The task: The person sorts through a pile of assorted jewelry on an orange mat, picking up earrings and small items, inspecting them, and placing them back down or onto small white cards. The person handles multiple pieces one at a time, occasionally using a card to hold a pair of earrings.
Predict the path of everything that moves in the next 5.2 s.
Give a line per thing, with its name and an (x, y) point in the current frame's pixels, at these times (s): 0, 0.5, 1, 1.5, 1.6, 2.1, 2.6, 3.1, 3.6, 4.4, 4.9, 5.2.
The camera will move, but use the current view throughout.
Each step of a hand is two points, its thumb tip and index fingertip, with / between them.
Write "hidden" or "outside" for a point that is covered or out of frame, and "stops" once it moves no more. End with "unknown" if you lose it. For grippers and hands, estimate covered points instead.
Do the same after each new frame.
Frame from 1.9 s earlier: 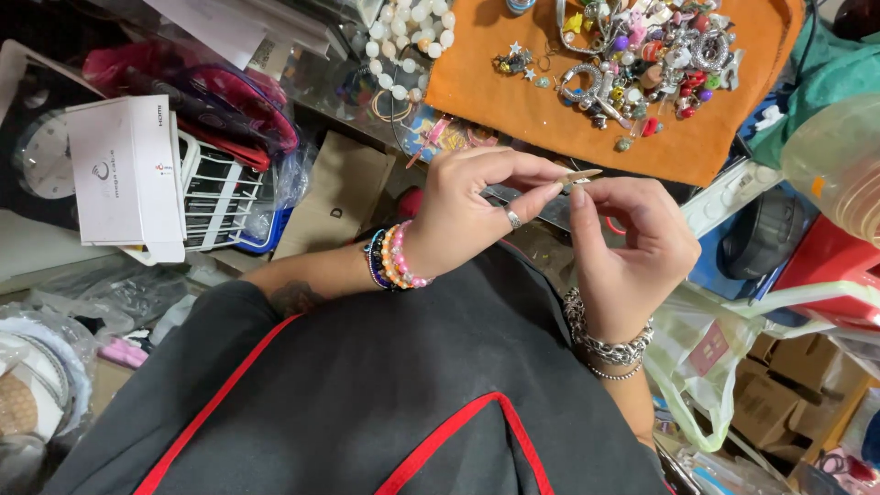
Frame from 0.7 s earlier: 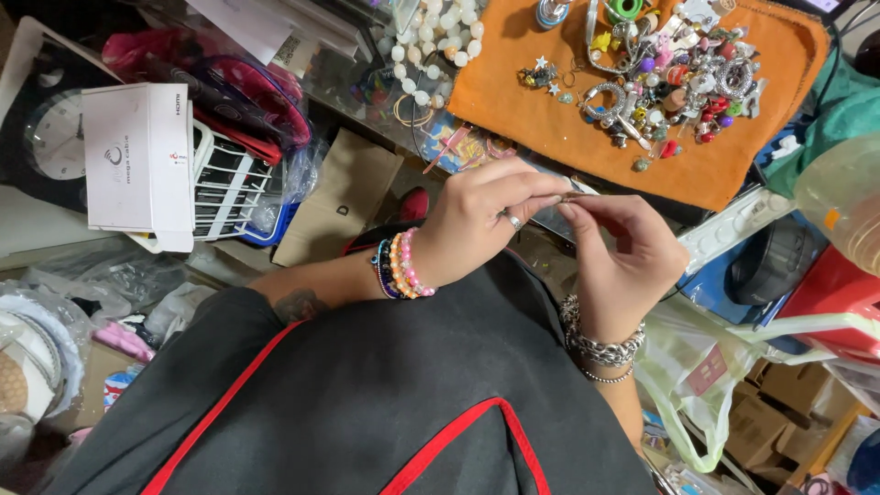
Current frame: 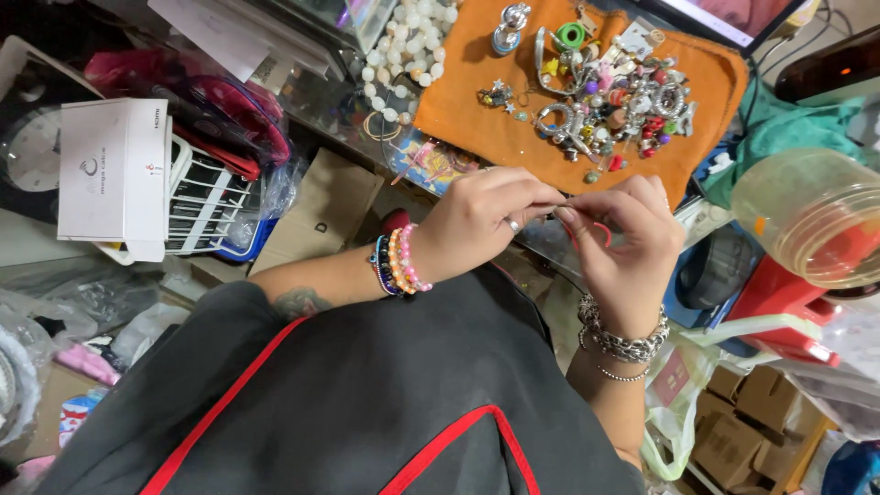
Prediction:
gold dangling earring: (555, 210) (510, 205) (408, 268) (344, 217) (338, 212) (304, 98) (293, 82) (297, 81) (297, 81) hidden hidden hidden
star charm earring with yellow bead: (498, 96) (498, 96) (498, 96) (498, 96) (498, 96) (498, 96) (498, 96) (498, 96) (498, 96) (484, 101) (510, 77) (540, 100)
left hand: (557, 199)/(564, 200) (514, 222)/(531, 190) (423, 293)/(440, 296) (332, 229)/(327, 186) (326, 203)/(330, 180) (282, 100)/(295, 92) (256, 57)/(274, 57) (268, 67)/(259, 82) (489, 128)/(487, 103) (496, 71)/(489, 68) (511, 100)/(537, 41) (544, 126)/(570, 72)
right hand: (559, 200)/(570, 201) (509, 209)/(511, 208) (396, 228)/(406, 219) (347, 200)/(333, 200) (330, 194)/(318, 190) (399, 197)/(401, 204) (415, 267)/(411, 271) (507, 284)/(501, 269) (601, 291)/(594, 277) (597, 270)/(584, 258) (577, 230)/(569, 219) (588, 125)/(597, 91)

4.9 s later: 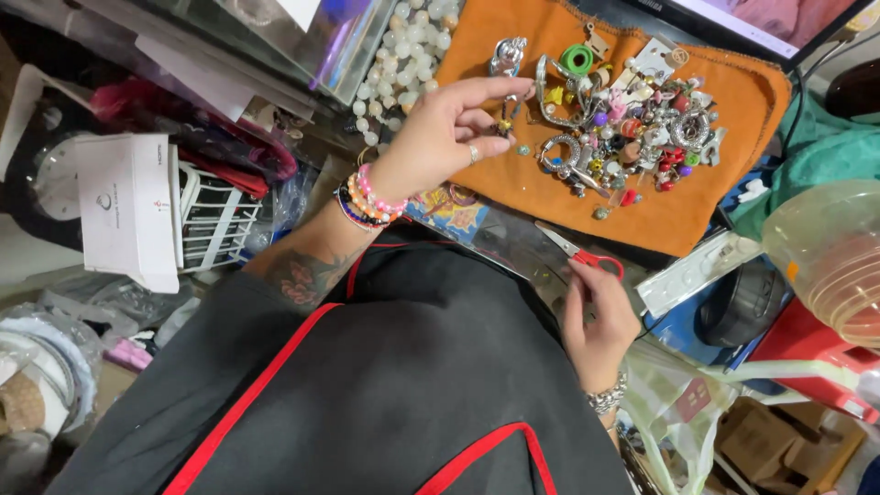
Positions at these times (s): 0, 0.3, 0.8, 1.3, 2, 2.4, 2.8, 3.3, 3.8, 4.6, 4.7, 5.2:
star charm earring with yellow bead: (505, 121) (534, 156) (519, 177) (553, 171) (527, 248) (485, 166) (490, 144) (492, 137) stops
silver beaded hoop earrings: hidden hidden hidden hidden hidden hidden hidden hidden hidden (783, 178) (769, 216) (756, 259)
left hand: (506, 145)/(532, 85) (537, 188)/(567, 126) (519, 207)/(549, 147) (539, 164)/(562, 150) (554, 229)/(558, 222) (499, 133)/(492, 136) (490, 99)/(489, 107) (510, 99)/(507, 90) (645, 126)/(650, 125) (697, 208)/(732, 182) (709, 219)/(724, 206) (724, 263)/(724, 263)
right hand: (580, 279)/(572, 266) (588, 182)/(600, 142) (562, 180)/(577, 174) (569, 184)/(575, 186) (529, 252)/(531, 255) (584, 257)/(581, 266) (644, 223)/(640, 230) (687, 212)/(689, 208) (663, 155)/(661, 161) (838, 179)/(825, 182) (859, 200)/(840, 214) (829, 249)/(816, 262)

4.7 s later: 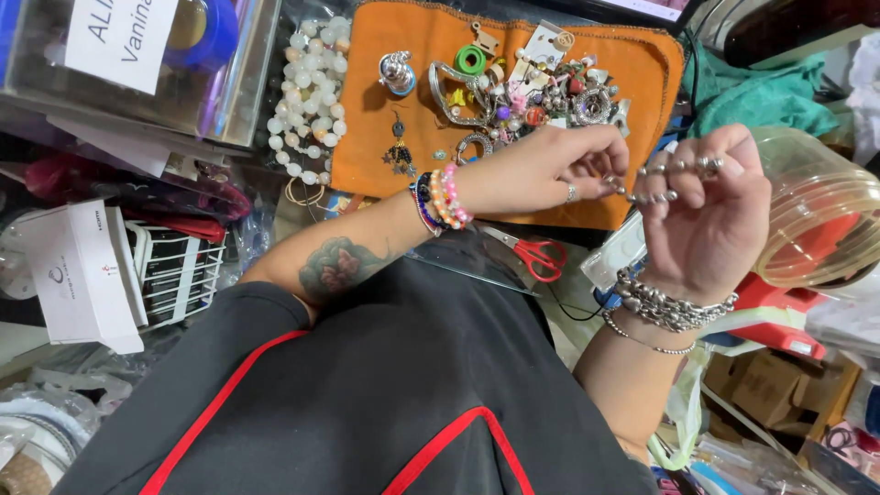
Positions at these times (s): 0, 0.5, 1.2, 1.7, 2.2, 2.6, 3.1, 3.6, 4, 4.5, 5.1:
silver beaded hoop earrings: (663, 180) (666, 223) (613, 193) (608, 185) stops
textured silver hoop earring: (594, 106) (594, 106) hidden hidden (550, 104) (520, 218) (532, 208) (507, 222) (506, 187) (510, 200) (515, 216)
textured silver hoop earring: (474, 148) (474, 148) (474, 148) (474, 148) (474, 148) (478, 153) (483, 158) (460, 147) (463, 150) (433, 155) (473, 208)
left hand: (609, 193)/(619, 179) (628, 233)/(634, 232) (600, 170)/(619, 145) (584, 98)/(573, 111) (545, 98)/(546, 92) (504, 168)/(510, 178) (467, 153)/(464, 150) (451, 147)/(446, 148) (452, 148)/(450, 149) (440, 164)/(438, 156) (498, 218)/(494, 205)
right hand: (720, 155)/(708, 171) (719, 203)/(710, 218) (613, 203)/(616, 193) (622, 227)/(621, 216) (607, 222)/(600, 213) (537, 212)/(534, 202) (538, 219)/(545, 197) (502, 228)/(511, 203) (491, 175)/(490, 169) (578, 160)/(602, 135) (508, 219)/(519, 189)

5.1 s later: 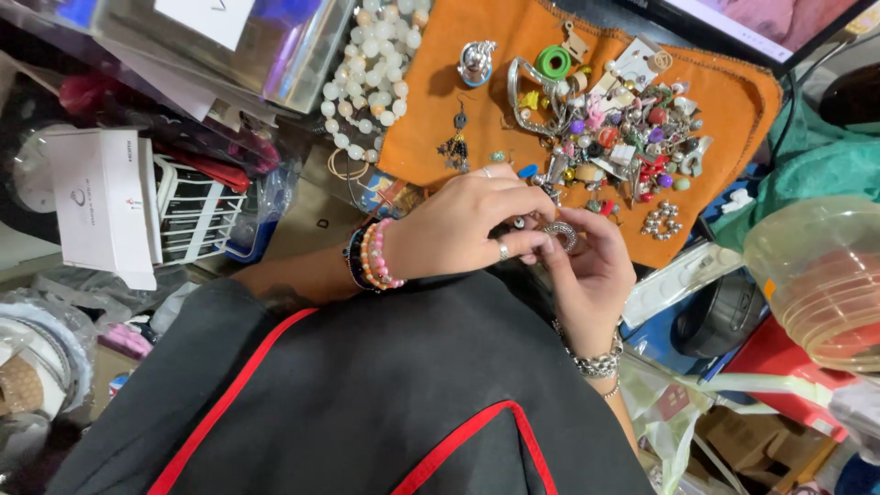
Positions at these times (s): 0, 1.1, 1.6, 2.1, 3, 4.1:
textured silver hoop earring: (560, 237) hidden hidden hidden hidden (482, 32)
silver watch with pink face: (529, 98) (529, 98) (572, 105) (614, 100) (595, 250) (556, 281)
left hand: (550, 241)/(547, 226) (542, 61)/(536, 63) (552, 67)/(553, 71) (614, 75)/(602, 96) (591, 259)/(632, 224) (549, 306)/(562, 284)
right hand: (550, 237)/(569, 209) (596, 271)/(592, 272) (596, 271)/(595, 271) (592, 254)/(589, 255) (570, 253)/(599, 244) (560, 302)/(551, 298)

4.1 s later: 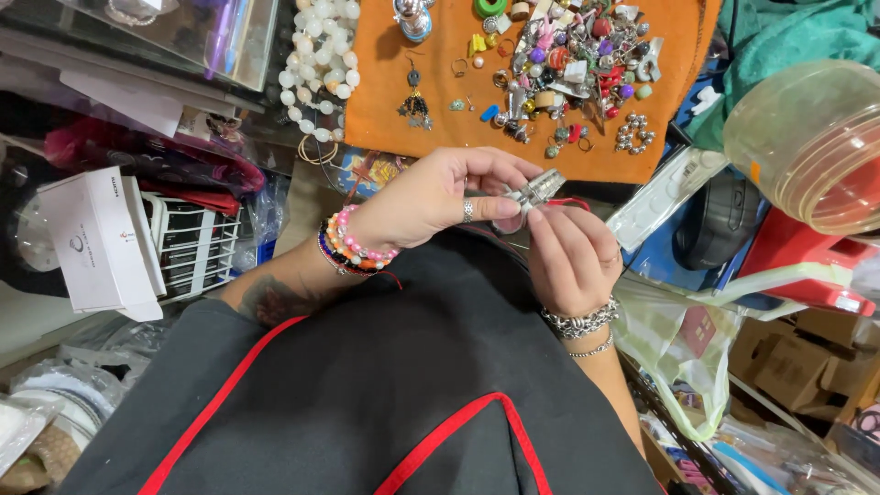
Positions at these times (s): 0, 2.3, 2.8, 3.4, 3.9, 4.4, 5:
silver watch with pink face: (529, 199) outside stops
round gold earring: hidden hidden (424, 123) outside hidden hidden outside
left hand: (522, 217)/(533, 196) outside (411, 120)/(421, 106) outside outside outside outside
right hand: (535, 214)/(525, 212) (600, 206)/(594, 201) (533, 30)/(526, 40) (515, 11)/(522, 1) outside outside (628, 234)/(615, 255)

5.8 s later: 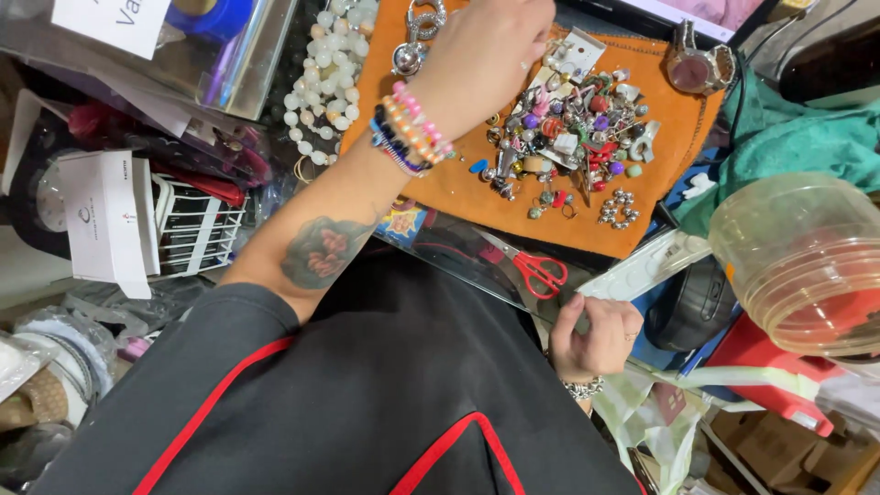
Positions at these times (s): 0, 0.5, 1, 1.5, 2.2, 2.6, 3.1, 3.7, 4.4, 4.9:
white earring card: (579, 52) (579, 52) (574, 53) (593, 33) (514, 85) (454, 165) (443, 171) (443, 171) (443, 171) hidden
small pink charm: (540, 104) (540, 104) (540, 104) (540, 104) (540, 104) (540, 104) (540, 104) (520, 107) (529, 59) hidden
left hand: (532, 37)/(523, 54) (528, 69)/(520, 65) (529, 46)/(540, 53) (592, 41)/(576, 39) (520, 102)/(528, 105) (453, 151)/(453, 155) (508, 82)/(506, 90) (493, 81)/(500, 93) (498, 48)/(506, 52) (524, 113)/(522, 113)
right hand: (586, 298)/(580, 306) (625, 309)/(617, 313) (622, 307)/(615, 314) (619, 299)/(610, 307) stops

